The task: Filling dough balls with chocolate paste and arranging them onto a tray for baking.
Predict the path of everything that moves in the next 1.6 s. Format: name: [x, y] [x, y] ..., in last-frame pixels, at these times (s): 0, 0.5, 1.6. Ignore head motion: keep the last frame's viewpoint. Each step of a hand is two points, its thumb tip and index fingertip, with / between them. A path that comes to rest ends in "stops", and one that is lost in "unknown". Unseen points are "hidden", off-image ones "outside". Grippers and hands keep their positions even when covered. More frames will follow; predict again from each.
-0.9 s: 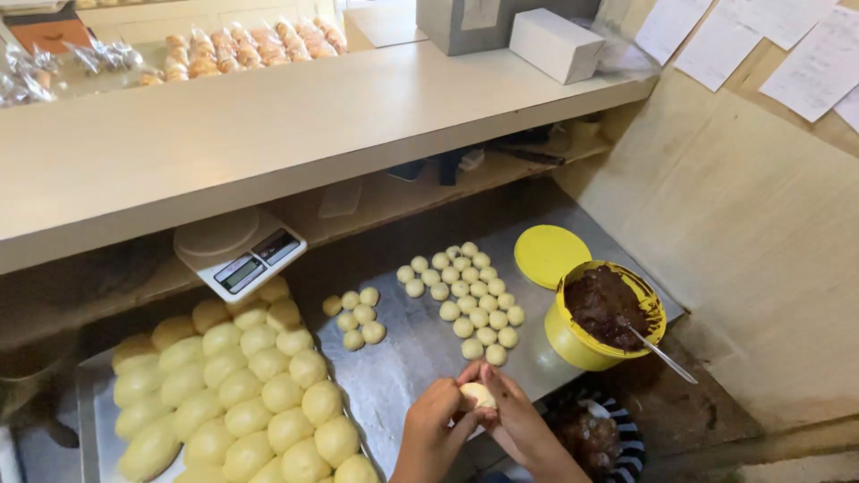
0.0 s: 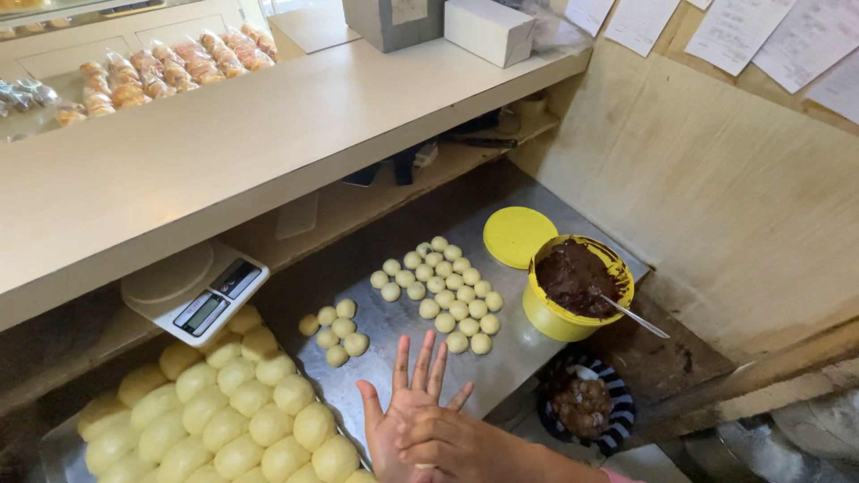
small pale dough ball: [442, 437] [436, 466] hidden
left hand: [358, 381]/[405, 335] [329, 416]/[375, 350] [354, 406]/[400, 343]
right hand: [421, 474]/[412, 459] [410, 451]/[414, 441] [397, 455]/[402, 401]

